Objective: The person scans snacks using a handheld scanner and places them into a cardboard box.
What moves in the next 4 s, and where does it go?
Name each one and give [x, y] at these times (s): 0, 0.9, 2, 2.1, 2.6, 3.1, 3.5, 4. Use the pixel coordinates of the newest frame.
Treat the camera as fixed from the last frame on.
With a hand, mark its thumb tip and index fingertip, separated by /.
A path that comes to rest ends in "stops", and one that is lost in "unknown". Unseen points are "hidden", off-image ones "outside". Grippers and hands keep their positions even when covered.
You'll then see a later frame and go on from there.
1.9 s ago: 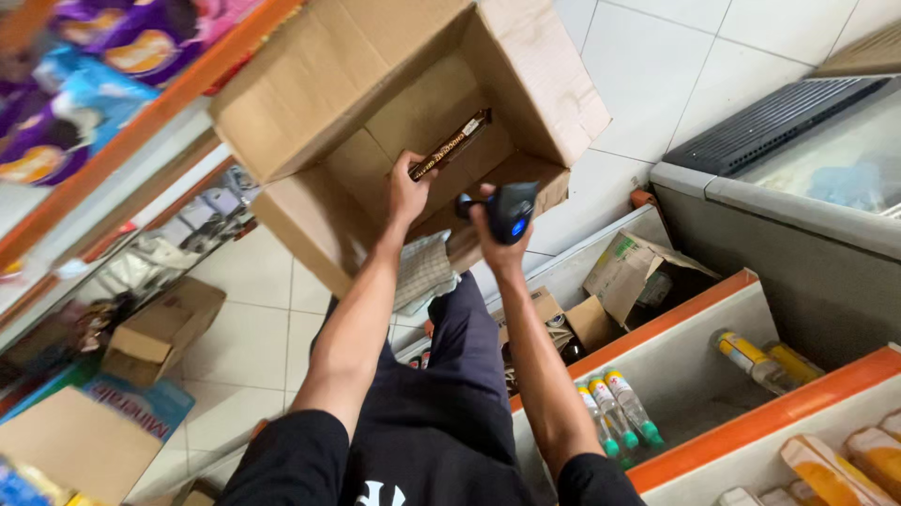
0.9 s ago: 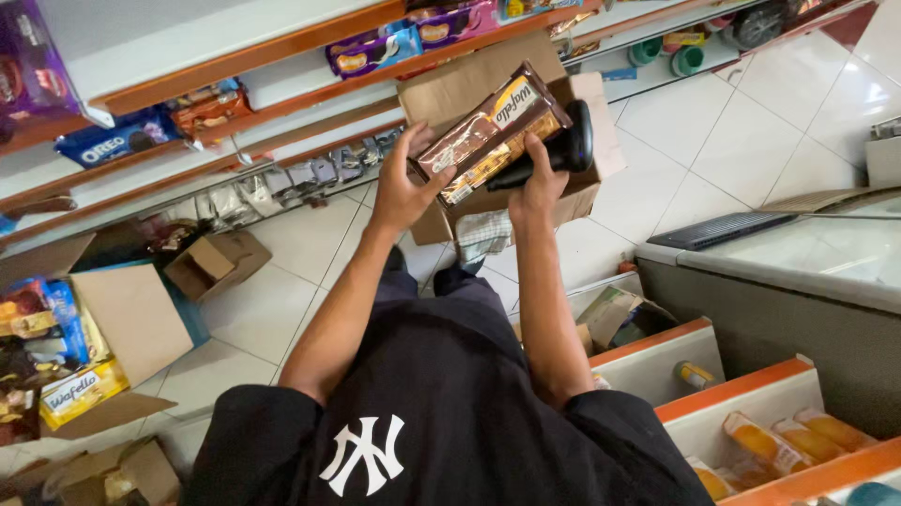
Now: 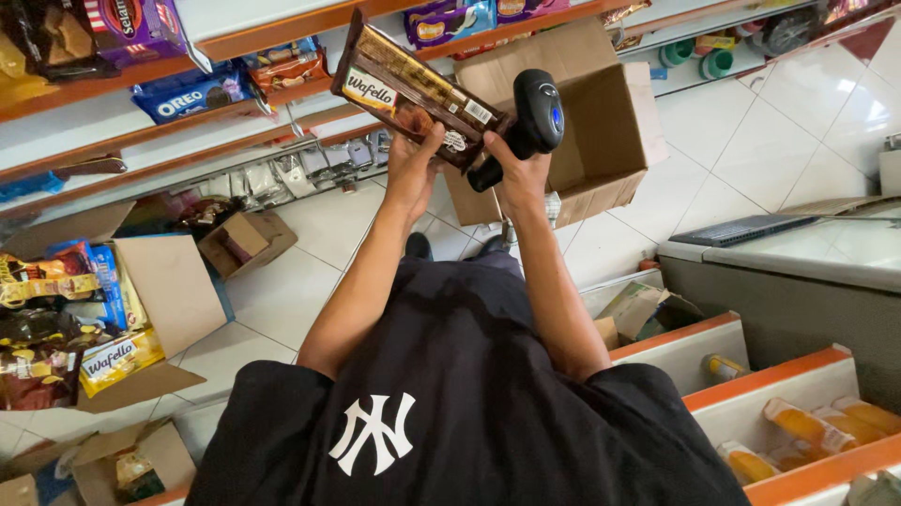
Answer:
black handheld barcode scanner: [532, 119] [471, 147] [572, 113] [579, 94] [588, 3] outside outside outside
brown Wafello wafer packs: [417, 96] [395, 94] [508, 81] [515, 63] outside outside outside outside
left hand: [442, 127]/[430, 111] [423, 115]/[421, 111] [473, 126]/[475, 79] [482, 142]/[486, 89] [522, 53]/[515, 11] outside outside outside
right hand: [488, 136]/[511, 117] [444, 162]/[444, 169] [534, 130]/[555, 98] [539, 106]/[555, 77] [563, 9]/outside outside outside outside

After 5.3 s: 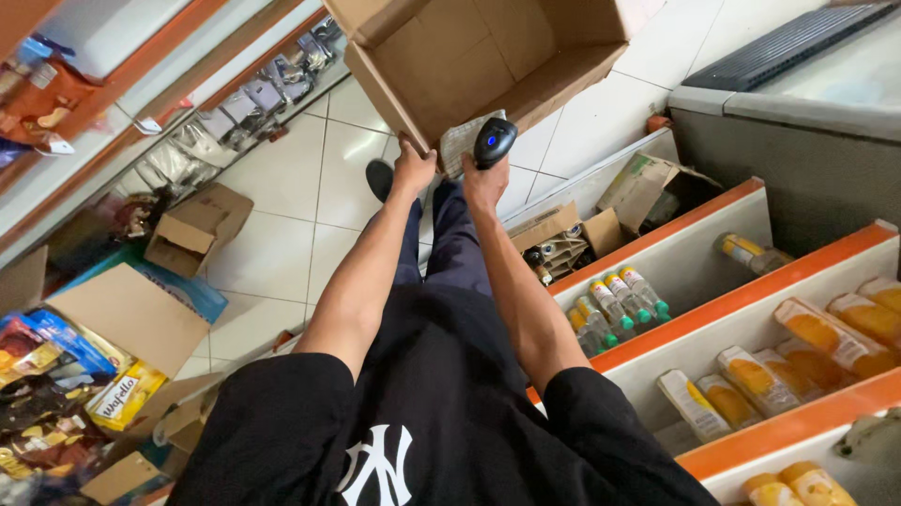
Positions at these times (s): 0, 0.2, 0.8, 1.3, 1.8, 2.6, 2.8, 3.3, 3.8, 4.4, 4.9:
black handheld barcode scanner: [493, 143] [489, 134] [489, 134] [549, 158] [567, 178] [562, 261] [554, 249] [511, 160] [461, 123] [488, 128] [483, 118]
large cardboard box with blue edges: [479, 59] [482, 54] [478, 47] [489, 50] [482, 79] [421, 93] [437, 100] [472, 69] [498, 38] [517, 44] [508, 63]
white checkered cloth: [462, 143] [462, 143] [462, 143] [511, 126] [538, 141] [530, 202] [513, 208] [472, 150] [458, 115] [463, 123] [455, 130]
left hand: [438, 146]/[396, 126] [415, 123]/[383, 119] [382, 153]/[364, 153] [443, 135]/[427, 101] [424, 164]/[449, 123] [432, 195]/[431, 163] [424, 169]/[403, 140] [427, 147]/[432, 119] [384, 69]/[340, 40] [382, 82]/[375, 48] [421, 106]/[393, 64]
right hand: [465, 154]/[486, 147] [466, 147]/[489, 136] [471, 148]/[488, 133] [516, 160]/[530, 159] [535, 170]/[550, 174] [541, 250]/[554, 245] [529, 240]/[544, 237] [485, 163]/[495, 161] [443, 136]/[461, 120] [465, 132]/[474, 130] [455, 133]/[477, 125]

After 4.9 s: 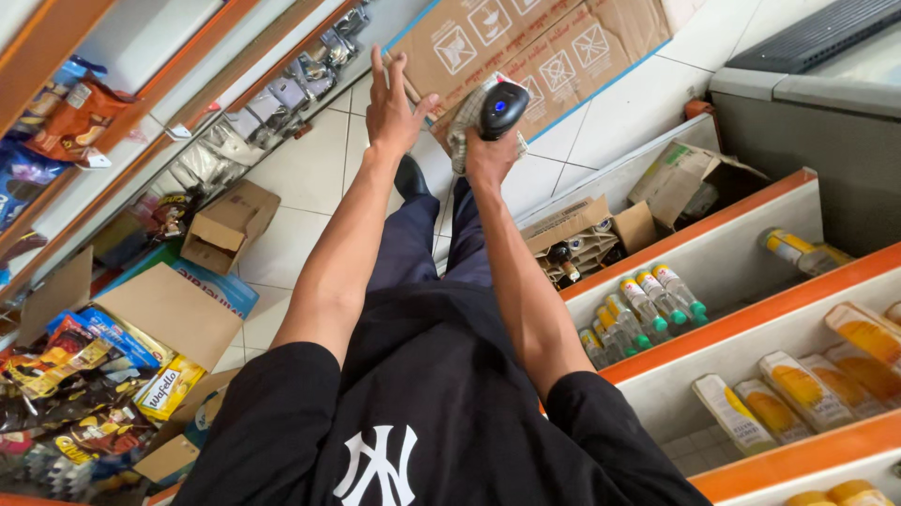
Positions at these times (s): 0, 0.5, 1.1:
black handheld barcode scanner: [501, 111] [560, 142] [530, 104]
large cardboard box with blue edges: [528, 49] [512, 64] [511, 51]
white checkered cloth: [473, 124] [514, 129] [490, 114]
left hand: [435, 102]/[404, 59] [433, 98]/[418, 62] [431, 111]/[427, 68]
right hand: [471, 128]/[496, 119] [527, 139]/[543, 138] [497, 112]/[519, 103]

